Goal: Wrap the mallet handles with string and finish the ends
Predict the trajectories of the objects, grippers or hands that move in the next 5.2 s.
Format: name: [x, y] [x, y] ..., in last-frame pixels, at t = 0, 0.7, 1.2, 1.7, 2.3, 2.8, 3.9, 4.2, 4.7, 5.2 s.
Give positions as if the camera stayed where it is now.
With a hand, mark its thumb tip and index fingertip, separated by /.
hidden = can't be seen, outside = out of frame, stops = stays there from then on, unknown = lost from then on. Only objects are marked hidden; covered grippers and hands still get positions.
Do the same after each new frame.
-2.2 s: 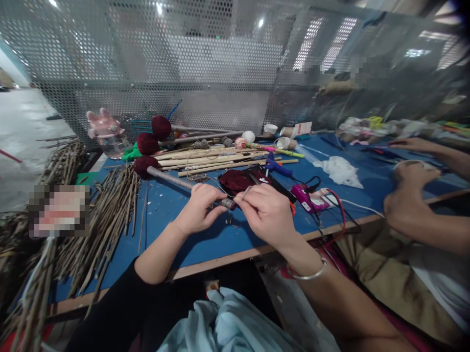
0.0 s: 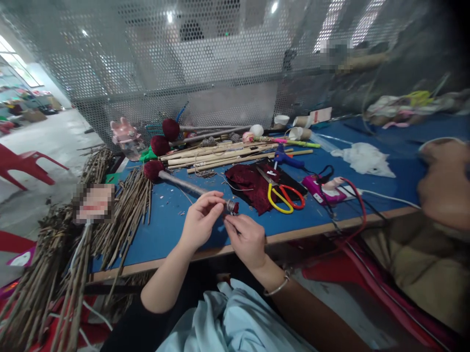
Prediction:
thin gray string: [228, 206] [225, 203] [232, 197] [230, 199] [227, 197] [226, 198] [229, 201] [225, 201] [225, 201] [226, 206]
left hand: [222, 205]/[224, 204] [225, 212]/[224, 210] [221, 199]/[223, 202] [231, 200]/[231, 203] [227, 199]/[227, 200] [223, 197]/[227, 197] [229, 207]/[228, 199] [220, 196]/[220, 200] [223, 202]/[224, 207] [222, 214]/[224, 206]
right hand: [229, 221]/[222, 221] [232, 194]/[226, 193] [244, 198]/[241, 197] [237, 204]/[233, 202] [233, 200]/[227, 198] [234, 200]/[229, 200] [232, 203]/[230, 201] [229, 207]/[229, 198] [228, 208]/[222, 206] [232, 201]/[229, 209]

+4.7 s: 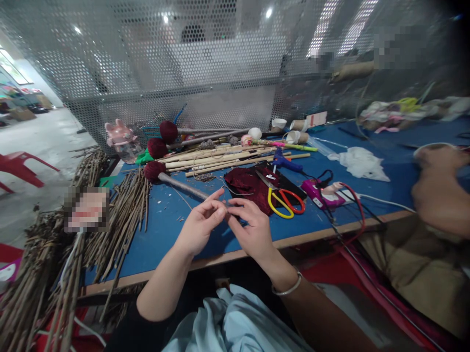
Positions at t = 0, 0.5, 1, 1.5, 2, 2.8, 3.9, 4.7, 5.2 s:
mallet with burgundy head and gray wrapped handle: [188, 189] [185, 196] [179, 211] [186, 188] [185, 190] [187, 190] [188, 188] [186, 180] [184, 185]
thin gray string: [226, 207] [228, 213] [224, 216] [220, 220] [217, 222] [220, 228] [214, 225] [220, 222] [218, 221]
left hand: [225, 209]/[226, 214] [223, 221]/[225, 212] [222, 260]/[232, 263] [204, 224]/[213, 222] [224, 234]/[222, 222] [217, 234]/[218, 232] [215, 231]/[216, 215] [224, 216]/[221, 199] [216, 223]/[213, 225]
right hand: [230, 215]/[224, 213] [234, 208]/[231, 216] [238, 238]/[241, 247] [213, 220]/[216, 227] [218, 216]/[219, 220] [222, 214]/[224, 219] [216, 228]/[214, 230] [227, 229]/[224, 231] [223, 219]/[225, 220]

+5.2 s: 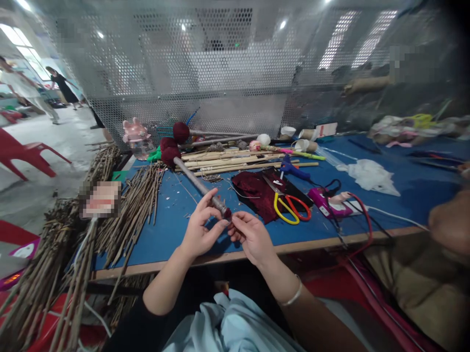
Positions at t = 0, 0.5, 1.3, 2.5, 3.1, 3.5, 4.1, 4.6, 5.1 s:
mallet with burgundy head and gray wrapped handle: [195, 182] [193, 189] [214, 190] [226, 192] [225, 201] [224, 177] [217, 166] [220, 170] [220, 170]
thin gray string: [226, 219] [223, 216] [229, 229] [233, 228] [236, 244] [228, 206] [218, 193] [222, 200] [223, 202]
left hand: [224, 221]/[221, 222] [220, 221]/[219, 210] [216, 227]/[209, 204] [222, 236]/[235, 227] [230, 254]/[236, 246] [225, 207]/[228, 205] [216, 199]/[219, 195] [218, 201]/[219, 192] [219, 205]/[221, 208]
right hand: [231, 218]/[232, 219] [231, 215]/[230, 217] [238, 221]/[237, 224] [239, 230]/[233, 230] [238, 242]/[235, 243] [229, 204]/[230, 205] [221, 189]/[222, 191] [227, 190]/[226, 192] [227, 190]/[225, 192]

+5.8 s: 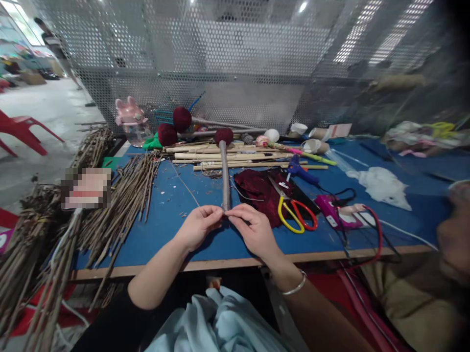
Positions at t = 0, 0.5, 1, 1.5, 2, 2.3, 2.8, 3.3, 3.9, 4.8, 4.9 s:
thin gray string: [225, 213] [227, 215] [228, 221] [231, 223] [231, 221] [226, 223] [224, 220] [225, 222] [222, 223] stops
left hand: [225, 211]/[224, 216] [229, 213]/[227, 220] [231, 219]/[227, 227] [233, 219]/[229, 226] [231, 217]/[225, 229] [230, 215]/[225, 228] [229, 214]/[223, 226] [226, 223]/[225, 227] [221, 229]/[226, 226] [220, 224]/[219, 227] [220, 225]/[219, 227]
right hand: [231, 217]/[223, 216] [231, 219]/[226, 217] [229, 227]/[228, 225] [255, 219]/[253, 198] [235, 222]/[233, 224] [227, 226]/[224, 227] [226, 224]/[223, 223] [226, 223]/[222, 225] [226, 223]/[225, 226] [233, 223]/[226, 219] [226, 226]/[220, 225]

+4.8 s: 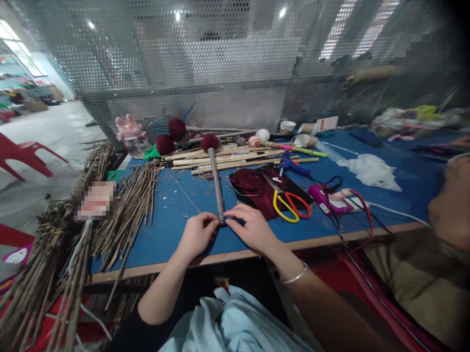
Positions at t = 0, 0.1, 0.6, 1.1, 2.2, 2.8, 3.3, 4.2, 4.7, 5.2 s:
thin gray string: [222, 220] [220, 220] [220, 210] [218, 209] [219, 217] [225, 213] [226, 212] [221, 219] [226, 212] [233, 212]
left hand: [219, 221]/[219, 224] [219, 221]/[220, 224] [213, 209]/[212, 210] [209, 205]/[205, 202] [216, 209]/[220, 206] [229, 215]/[227, 218] [225, 214]/[226, 221] [219, 216]/[218, 212] [218, 204]/[226, 205] [224, 211]/[224, 214]
right hand: [231, 218]/[224, 215] [225, 222]/[220, 222] [224, 209]/[225, 211] [228, 203]/[230, 205] [219, 226]/[216, 222] [225, 212]/[223, 214] [232, 208]/[229, 207] [224, 220]/[223, 228] [233, 211]/[234, 219] [246, 208]/[248, 214]

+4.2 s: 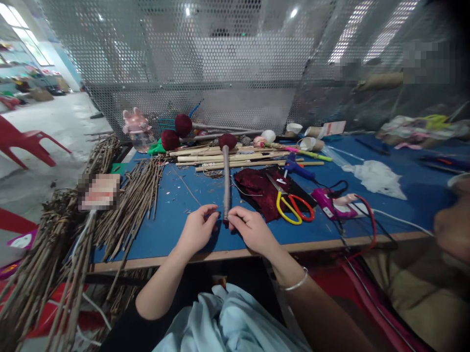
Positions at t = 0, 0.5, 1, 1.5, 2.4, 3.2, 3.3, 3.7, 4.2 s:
mallet with burgundy head and gray wrapped handle: [227, 180] [227, 173] [226, 174] [228, 175] [226, 179] [220, 177] stops
thin gray string: [224, 217] [230, 210] [237, 211] [227, 213] hidden [218, 217] stops
blue hot glue gun: [297, 168] [297, 168] [297, 168] [297, 168] [297, 168] [295, 167] [295, 167] [288, 160] [353, 142]
left hand: [222, 213]/[221, 210] [222, 202]/[230, 203] [228, 209]/[228, 212] [226, 219]/[228, 209] [225, 224]/[230, 223] [211, 211]/[216, 212] [210, 211]/[216, 212] [218, 218]/[214, 206] [220, 215]/[213, 206]
right hand: [227, 218]/[226, 226] [237, 210]/[238, 217] [251, 207]/[252, 213] [232, 210]/[231, 219] [230, 224]/[221, 229] unknown

